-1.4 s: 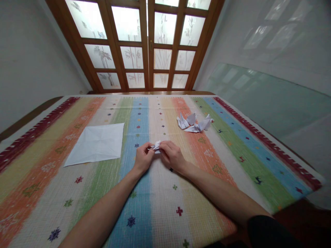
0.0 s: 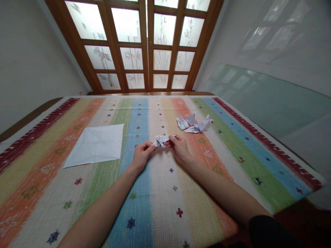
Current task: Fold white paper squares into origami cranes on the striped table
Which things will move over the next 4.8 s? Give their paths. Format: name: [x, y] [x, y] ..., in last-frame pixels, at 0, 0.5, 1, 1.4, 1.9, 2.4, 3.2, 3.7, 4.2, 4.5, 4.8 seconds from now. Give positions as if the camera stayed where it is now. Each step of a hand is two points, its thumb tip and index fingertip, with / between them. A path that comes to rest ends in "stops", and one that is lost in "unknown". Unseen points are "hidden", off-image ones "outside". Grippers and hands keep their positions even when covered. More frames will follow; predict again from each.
white origami crane: [161, 141] [161, 141] [162, 139] [162, 138] [163, 147] [159, 153] stops
left hand: [156, 146]/[155, 150] [153, 144]/[150, 147] [151, 144]/[148, 146] [152, 144]/[150, 147] [162, 154]/[161, 142] [163, 154]/[163, 153] [162, 152]/[161, 151] [164, 154]/[161, 150] [162, 151]/[163, 153] stops
right hand: [168, 135]/[168, 139] [170, 135]/[171, 138] [171, 136]/[174, 133] [171, 136]/[175, 133] [169, 140]/[169, 137] [165, 142]/[165, 136] [164, 153]/[166, 153] [163, 153]/[166, 156] [165, 152]/[167, 156] [164, 151]/[164, 152] [160, 150]/[161, 153]

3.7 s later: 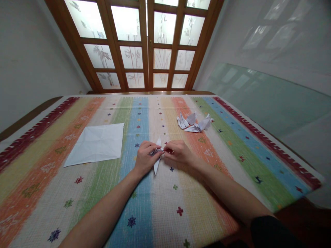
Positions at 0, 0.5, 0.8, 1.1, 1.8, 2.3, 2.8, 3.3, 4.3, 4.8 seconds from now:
white origami crane: [158, 153] [158, 154] [157, 153] [157, 153] [159, 146] [161, 146] [158, 142] [161, 140] [189, 121] [189, 121]
left hand: [164, 153]/[162, 149] [162, 150]/[163, 152] [161, 149]/[161, 151] [161, 149]/[161, 151] [152, 144]/[152, 141] [156, 148]/[154, 143] [148, 141]/[144, 139] [148, 140]/[144, 141] [147, 138]/[147, 141] [159, 150]/[158, 143]
right hand: [163, 152]/[166, 156] [165, 151]/[167, 155] [164, 150]/[164, 151] [161, 149]/[161, 152] [167, 145]/[166, 148] [169, 136]/[170, 134] [172, 140]/[173, 142] [175, 137]/[177, 140] [187, 129]/[191, 131] [185, 130]/[187, 131]

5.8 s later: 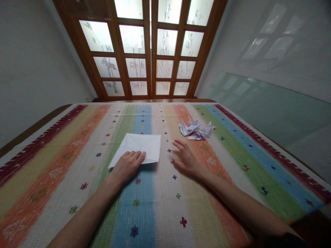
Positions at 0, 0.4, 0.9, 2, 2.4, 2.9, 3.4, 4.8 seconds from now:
white paper square: [139, 149] [165, 160] [166, 156] [159, 155] [161, 156] [164, 151] [162, 151] [161, 150]
left hand: [139, 160]/[144, 156] [155, 174]/[160, 169] [145, 175]/[151, 172] [141, 152]/[138, 152] [134, 153]/[138, 149] [145, 158]/[146, 155] [144, 159]/[150, 151] [165, 164]/[164, 158]
right hand: [174, 157]/[172, 144] [177, 171]/[168, 166] [184, 168]/[176, 164] [183, 164]/[173, 148] [177, 163]/[171, 160] [178, 153]/[178, 147] [178, 156]/[174, 146] [178, 164]/[175, 165]

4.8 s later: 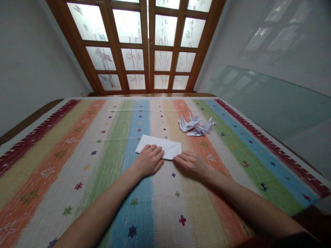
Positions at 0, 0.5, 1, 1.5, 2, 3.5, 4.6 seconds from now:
white paper square: [159, 147] [155, 144] [154, 143] [158, 137] [160, 151] [160, 147] [166, 165]
left hand: [164, 161]/[163, 155] [156, 152]/[159, 147] [159, 156]/[162, 153] [153, 147]/[157, 144] [149, 148]/[147, 138] [155, 158]/[156, 156] [164, 153]/[160, 160]
right hand: [177, 161]/[173, 161] [174, 149]/[171, 142] [175, 150]/[171, 150] [183, 148]/[184, 135] [173, 157]/[166, 157] [178, 144]/[176, 143] [164, 160]/[167, 162]

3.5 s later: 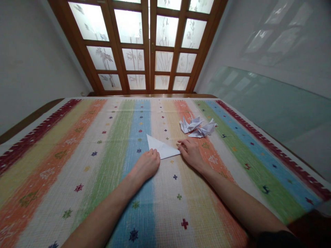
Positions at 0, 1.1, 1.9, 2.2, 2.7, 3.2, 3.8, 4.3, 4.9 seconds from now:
white paper square: [161, 148] [167, 166] [163, 177] [163, 172] [163, 176] [169, 150] [168, 149] [167, 151] [165, 151]
left hand: [156, 160]/[157, 157] [166, 155]/[162, 162] [156, 146]/[155, 157] [155, 146]/[151, 158] [154, 146]/[152, 156] [159, 149]/[155, 161] [171, 163]/[161, 139] [173, 169]/[159, 138] [166, 160]/[156, 138]
right hand: [179, 146]/[177, 144] [166, 162]/[168, 163] [166, 176]/[174, 175] [166, 169]/[173, 171] [166, 173]/[174, 174] [173, 150]/[173, 155] [172, 149]/[173, 153] [170, 159]/[167, 148] [170, 153]/[169, 148]

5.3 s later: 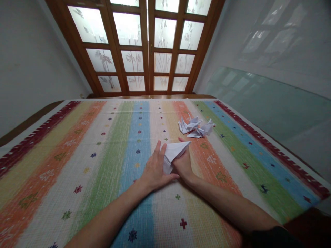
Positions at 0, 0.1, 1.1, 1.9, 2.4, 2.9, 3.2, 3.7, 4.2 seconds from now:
white paper square: [172, 153] [173, 153] [164, 157] [166, 162] [163, 151] stops
left hand: [177, 176]/[165, 144] [177, 177]/[166, 145] [160, 161]/[164, 154] [164, 172]/[163, 144] [163, 164]/[159, 146] [154, 161]/[156, 152] [155, 157]/[154, 159] [154, 152]/[150, 156] [158, 160]/[161, 160]
right hand: [166, 154]/[177, 141] [167, 153]/[177, 141] [169, 158]/[169, 159] [173, 150]/[170, 152] [172, 155]/[170, 147] [168, 156]/[166, 155] [165, 161]/[166, 158] [166, 154]/[169, 157] [174, 148]/[169, 138]

